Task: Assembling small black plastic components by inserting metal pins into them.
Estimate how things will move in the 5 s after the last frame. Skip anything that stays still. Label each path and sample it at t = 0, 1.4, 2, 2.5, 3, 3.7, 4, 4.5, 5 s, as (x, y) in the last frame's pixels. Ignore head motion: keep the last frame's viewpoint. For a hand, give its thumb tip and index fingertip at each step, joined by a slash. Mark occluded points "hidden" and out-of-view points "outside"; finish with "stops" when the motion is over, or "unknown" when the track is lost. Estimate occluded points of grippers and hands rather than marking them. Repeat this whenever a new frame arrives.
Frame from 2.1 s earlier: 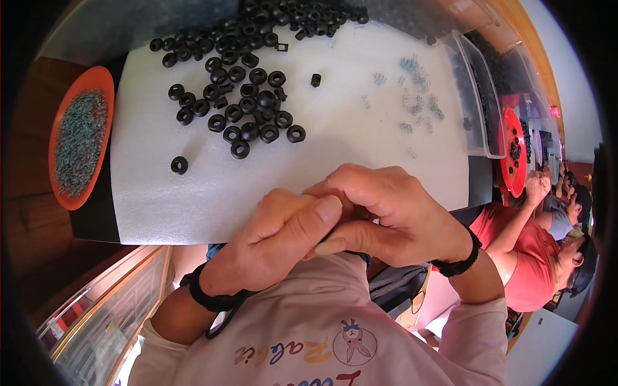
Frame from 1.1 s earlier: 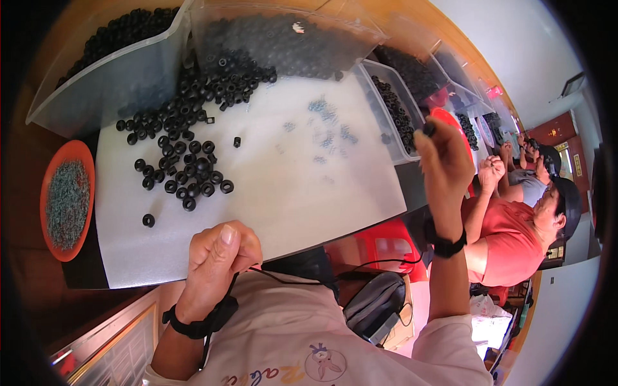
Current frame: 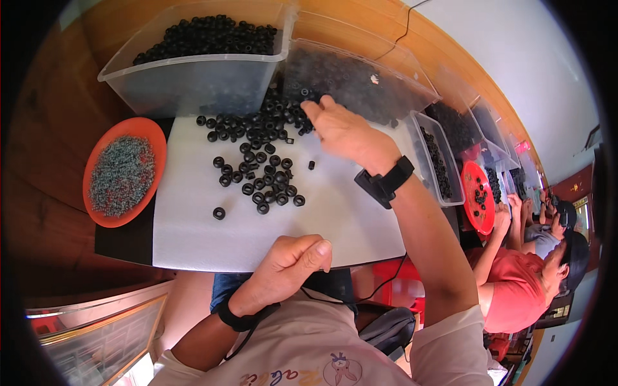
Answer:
black round plastic bead: hidden (316, 148) (321, 235) (314, 238) (314, 236) (312, 234) (310, 234) (316, 236) (320, 239)
tiny metal spring: hidden hidden (341, 150) (341, 150) (332, 180) (317, 227) (317, 231) (318, 236) (319, 239)
left hand: (325, 241)/(320, 270) (325, 237)/(320, 268) (305, 226)/(325, 235) (305, 229)/(319, 239) unknown
right hand: (327, 132)/(314, 111) (329, 151)/(323, 145) (326, 249)/(325, 226) (356, 217)/(349, 194) (344, 150)/(337, 146) (327, 230)/(321, 228) (327, 252)/(315, 220) (346, 195)/(336, 174) (318, 167)/(316, 159)

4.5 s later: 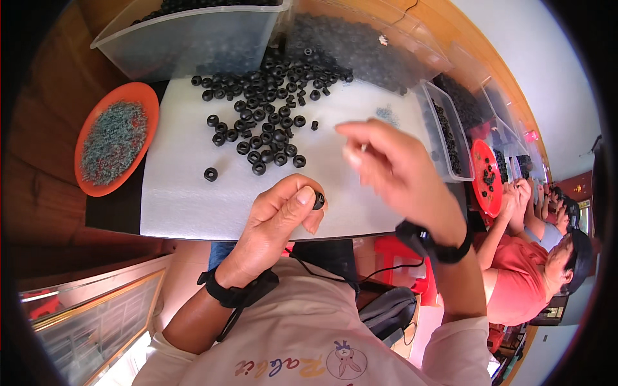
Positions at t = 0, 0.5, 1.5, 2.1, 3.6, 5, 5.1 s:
black round plastic bead: (318, 201) (322, 205) (317, 211) (320, 215) (330, 232) (328, 230) (327, 228)
small black plastic plunger: (315, 125) (318, 125) (345, 215) (342, 216) (339, 239) (346, 235) (339, 231)
tiny metal spring: (320, 200) (321, 203) (323, 209) (326, 214) hidden hidden hidden
left hand: (306, 186)/(322, 205) (313, 194)/(323, 209) (310, 194)/(316, 216) (313, 196)/(320, 220) (328, 212)/(325, 237) (325, 208)/(328, 237) (324, 208)/(327, 235)
right hand: (352, 155)/(341, 131) (322, 130)/(320, 122) (355, 222)/(354, 213) (351, 224)/(346, 212) (336, 251)/(345, 232) (344, 244)/(354, 232) (340, 240)/(346, 227)

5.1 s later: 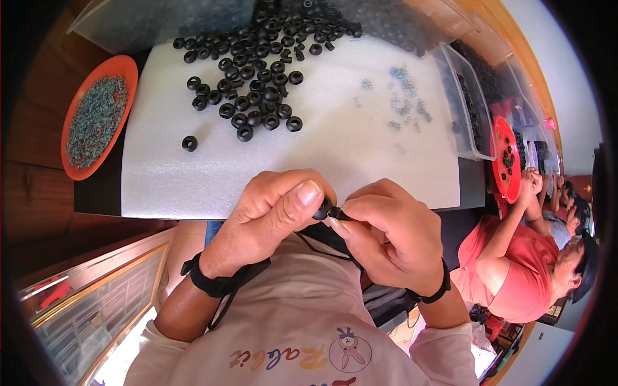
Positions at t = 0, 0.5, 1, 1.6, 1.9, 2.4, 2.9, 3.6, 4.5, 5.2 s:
black round plastic bead: (323, 208) (319, 205) (321, 207) (330, 218) (331, 223) (326, 220) (323, 216) (321, 204) (485, 137) hidden
small black plastic plunger: (338, 213) (346, 213) (340, 219) (335, 228) (335, 234) hidden hidden hidden hidden hidden
left hand: (317, 185)/(324, 216) (311, 178)/(322, 214) (316, 178)/(322, 215) (327, 196)/(326, 220) (329, 198)/(325, 222) (326, 185)/(329, 222) (329, 182)/(326, 223) (326, 171)/(320, 216) (296, 166)/(312, 213) (312, 175)/(314, 218)
right hand: (340, 223)/(346, 208) (343, 223)/(350, 209) (348, 228)/(351, 217) (343, 240)/(346, 231) (338, 241)/(349, 219) (324, 243)/(323, 197) (324, 233)/(324, 193) (317, 220)/(320, 188) (477, 147)/(483, 132) (380, 72)/(364, 44)

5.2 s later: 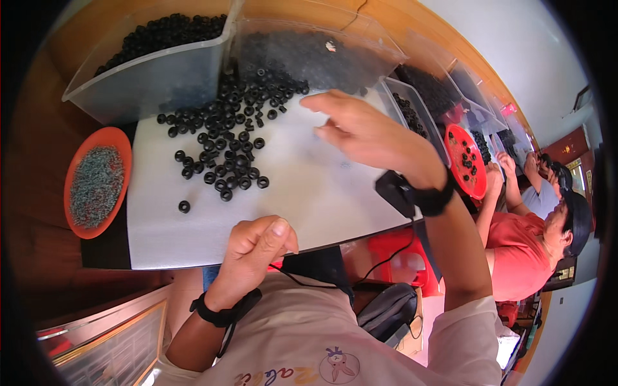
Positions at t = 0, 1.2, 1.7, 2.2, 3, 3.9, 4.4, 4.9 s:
black round plastic bead: (272, 114) (290, 205) (286, 216) (292, 225) (285, 214) (289, 221) (294, 224) (287, 223)
small black plastic plunger: (282, 109) (282, 109) (282, 109) (282, 109) (282, 109) (282, 109) (282, 110) (281, 137)
tiny metal spring: (309, 154) (309, 154) (309, 154) (301, 172) (284, 209) hidden hidden hidden
left hand: (282, 221)/(291, 254) (284, 213)/(287, 211) (269, 211)/(290, 213) (281, 219)/(293, 226) (271, 211)/(289, 216) (274, 215)/(293, 215) (283, 218)/(297, 226) (275, 215)/(293, 225)
right hand: (326, 125)/(310, 104) (304, 214)/(294, 196) (324, 225)/(292, 193) (326, 151)/(324, 145) (294, 210)/(293, 210) (292, 233)/(278, 207) (288, 113)/(287, 109) (294, 141)/(289, 134)

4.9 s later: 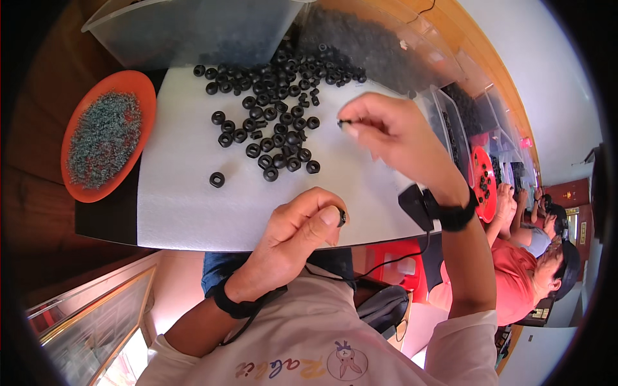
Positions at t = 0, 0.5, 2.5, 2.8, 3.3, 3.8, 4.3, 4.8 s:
black round plastic bead: (339, 217) (337, 219) (346, 248) (345, 238) (345, 234) (345, 239) (346, 245) (346, 251)
small black plastic plunger: (344, 123) (364, 218) (354, 257) (355, 247) (352, 242) (349, 250) (351, 254) (350, 256)
left hand: (333, 209)/(344, 221) (329, 203)/(342, 223) (351, 230)/(347, 252) (345, 218)/(341, 241) (344, 214)/(342, 238) (349, 219)/(340, 243) (349, 219)/(348, 250) (350, 226)/(343, 252)
right hand: (356, 130)/(352, 122) (377, 221)/(371, 213) (352, 266)/(350, 223) (351, 261)/(360, 242) (365, 249)/(361, 243) (354, 252)/(361, 248) (347, 268)/(354, 233) (347, 271)/(359, 236)

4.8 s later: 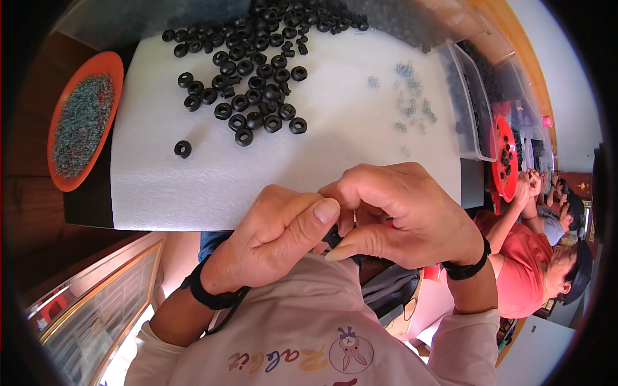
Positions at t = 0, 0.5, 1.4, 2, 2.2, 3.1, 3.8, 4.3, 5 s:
black round plastic bead: (331, 234) (330, 240) (318, 204) (330, 212) (334, 215) (333, 224) (325, 199) (330, 208) (330, 206)
small black plastic plunger: (335, 242) (335, 232) (333, 213) (342, 220) (344, 223) (343, 230) (333, 209) (339, 217) (335, 218)
left hand: (335, 203)/(332, 234) (336, 210)/(320, 240) (305, 173)/(324, 213) (324, 189)/(327, 216) (327, 192)/(330, 216) (328, 203)/(335, 221) (313, 180)/(333, 201) (321, 193)/(335, 204) (323, 193)/(339, 203)
right hand: (333, 260)/(349, 215) (327, 266)/(344, 218) (334, 223)/(340, 211) (346, 228)/(353, 220) (350, 231)/(357, 224) (359, 239)/(360, 233) (344, 223)/(343, 193) (349, 223)/(350, 205) (347, 226)/(348, 208)

